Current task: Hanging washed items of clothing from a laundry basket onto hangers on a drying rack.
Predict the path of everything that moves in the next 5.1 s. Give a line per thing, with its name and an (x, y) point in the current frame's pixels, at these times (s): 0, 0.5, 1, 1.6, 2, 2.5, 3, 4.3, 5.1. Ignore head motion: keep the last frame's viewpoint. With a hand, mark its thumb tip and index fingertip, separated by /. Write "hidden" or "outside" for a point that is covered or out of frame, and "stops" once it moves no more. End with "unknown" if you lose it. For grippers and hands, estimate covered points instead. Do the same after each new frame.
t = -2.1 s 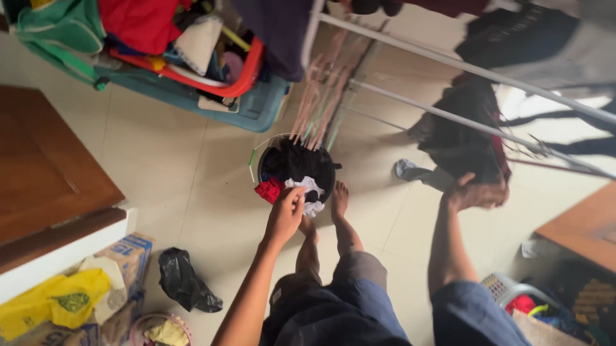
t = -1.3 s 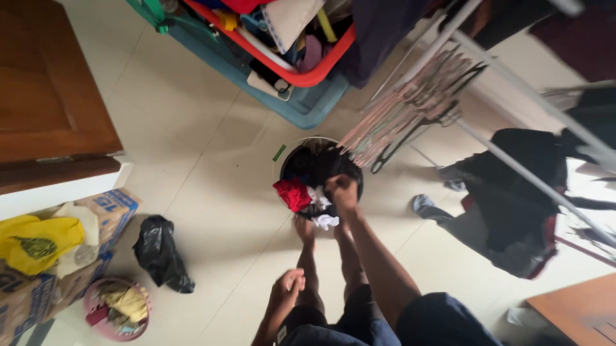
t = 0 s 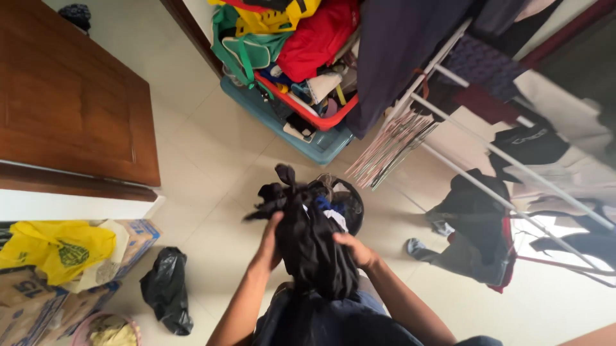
black shirt: (310, 240) (305, 212) (333, 252) (345, 252) (377, 229) (372, 211) (394, 213) (472, 149) (409, 235)
pale green wire hanger: hidden hidden hidden hidden hidden hidden hidden (419, 201) (386, 254)
left hand: (278, 214)/(293, 206) (317, 220)/(312, 206) (317, 215)/(320, 185) (346, 175)/(334, 168) (281, 151)/(285, 145) (302, 147)/(289, 149) (334, 183)/(335, 176) (360, 172)/(359, 163) (369, 193)/(361, 177)
right hand: (335, 234)/(317, 240) (342, 214)/(344, 208) (362, 207)/(357, 200) (413, 224)/(413, 208) (515, 202)/(525, 195) (460, 198)/(451, 193) (393, 189)/(378, 190) (435, 180)/(436, 186) (370, 231)/(372, 220)

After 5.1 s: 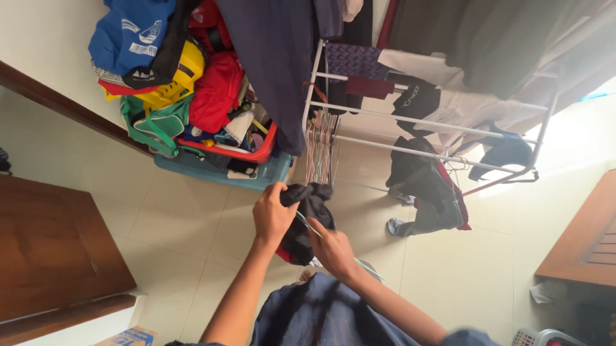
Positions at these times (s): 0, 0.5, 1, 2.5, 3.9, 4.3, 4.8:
black shirt: (306, 219) (285, 232) (276, 220) (288, 203) (284, 219) (287, 223) (281, 227)
pale green wire hanger: (332, 244) (297, 216) (292, 230) (274, 179) (269, 184) (273, 182) (272, 171)
left hand: (296, 200)/(282, 190) (278, 201)/(272, 185) (261, 197)/(256, 193) (260, 193)/(264, 192) (275, 200)/(276, 201) (280, 201)/(282, 202) (277, 192)/(282, 177)
right hand: (310, 231)/(309, 221) (297, 220)/(297, 211) (315, 227)/(309, 217) (288, 187)/(289, 183) (285, 204)/(286, 199) (287, 204)/(286, 196) (288, 193)/(284, 186)

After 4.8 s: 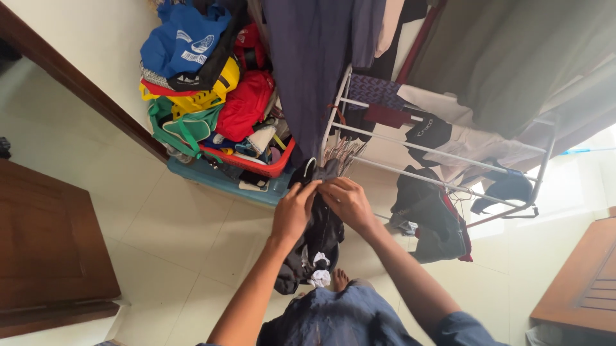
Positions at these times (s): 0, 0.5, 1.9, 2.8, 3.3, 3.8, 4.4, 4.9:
black shirt: (313, 226) (312, 234) (327, 226) (371, 241) (394, 253) (410, 250) (438, 257) (402, 220)
pale green wire hanger: (310, 173) (314, 165) (348, 200) (386, 192) (438, 219) (448, 218) (476, 207) hidden
left hand: (312, 193)/(319, 179) (312, 199)/(319, 171) (314, 213)/(304, 186) (371, 194)/(376, 187) (429, 223)/(435, 215) (446, 223)/(446, 218) (371, 204)/(368, 201) (348, 215)/(348, 214)
right hand: (323, 195)/(321, 187) (327, 182)/(327, 175) (353, 211)/(356, 206) (451, 272)/(461, 245) (475, 266)/(474, 242) (475, 254)/(475, 232) (489, 231)/(503, 230) (431, 205)/(436, 204)

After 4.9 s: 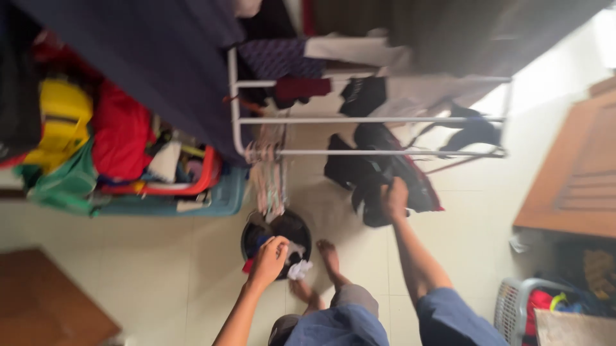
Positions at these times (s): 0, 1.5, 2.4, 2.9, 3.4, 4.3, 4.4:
black shirt: (366, 187) (378, 172) stops
white long-sleeved top: (299, 270) (258, 271) (202, 303) (206, 302) (200, 316) outside outside
left hand: (285, 246)/(286, 243) (224, 289)/(224, 285) (91, 313)/(97, 302) (99, 295)/(94, 284) (213, 323)/(206, 300) outside/(157, 345) (171, 332)/(151, 315)
right hand: (385, 184)/(391, 181) (258, 260)/(258, 254) (287, 257)/(281, 221) (274, 240)/(268, 230) (195, 269)/(186, 267) outside/(167, 326) (181, 330)/(173, 316)

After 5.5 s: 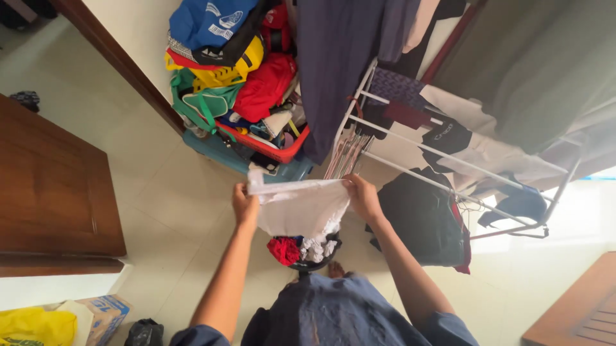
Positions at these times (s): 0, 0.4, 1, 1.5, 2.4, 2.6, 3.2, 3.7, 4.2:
white long-sleeved top: (300, 207) (300, 219) (327, 232) (325, 223) (323, 232) (319, 229) (316, 200) (336, 203) (291, 185)
thin pale wire hanger: hidden hidden hidden (359, 171) (387, 192) (382, 199) (340, 220) (384, 213) (366, 195)
left hand: (256, 189)/(250, 188) (267, 190)/(259, 189) (315, 212)/(301, 191) (332, 217)/(322, 208) (311, 223)/(306, 211) (301, 217)/(296, 203) (344, 207)/(325, 199) (319, 178)/(329, 173) (213, 124)/(220, 125)
right hand: (346, 185)/(345, 184) (329, 217)/(326, 208) (360, 208)/(356, 211) (364, 168)/(362, 162) (386, 185)/(385, 184) (382, 208)/(378, 206) (328, 225)/(328, 221) (358, 217)/(350, 202) (367, 224)/(373, 203)

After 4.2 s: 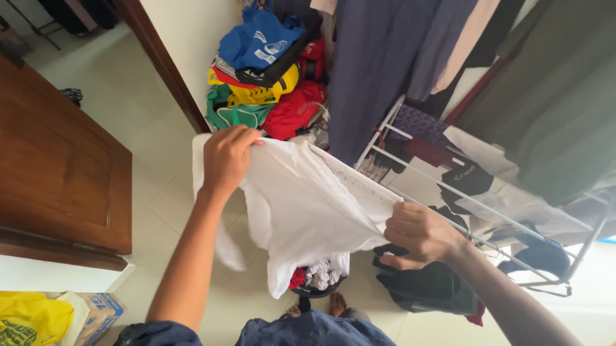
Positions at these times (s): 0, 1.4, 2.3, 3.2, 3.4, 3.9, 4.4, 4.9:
white long-sleeved top: (308, 207) (331, 236) (415, 256) (415, 247) stops
thin pale wire hanger: (385, 226) (330, 193) (452, 257) hidden hidden hidden hidden hidden
crumpled white garment: (321, 276) (321, 276) (321, 276) (321, 276) (316, 274) (321, 258) (313, 235) (302, 208)
left hand: (249, 139)/(256, 141) (329, 193)/(328, 193) (383, 240)/(384, 235) (304, 302)/(303, 299) (299, 323)/(298, 318) (293, 306)/(292, 305) (290, 219)/(283, 215) (245, 163)/(249, 153)
right hand: (383, 255)/(392, 234) (413, 214)/(402, 200) (461, 268)/(452, 255) (352, 263)/(370, 267) (311, 265)/(329, 254) (329, 249)/(332, 242) (339, 232)/(347, 222) (361, 224)/(375, 208)

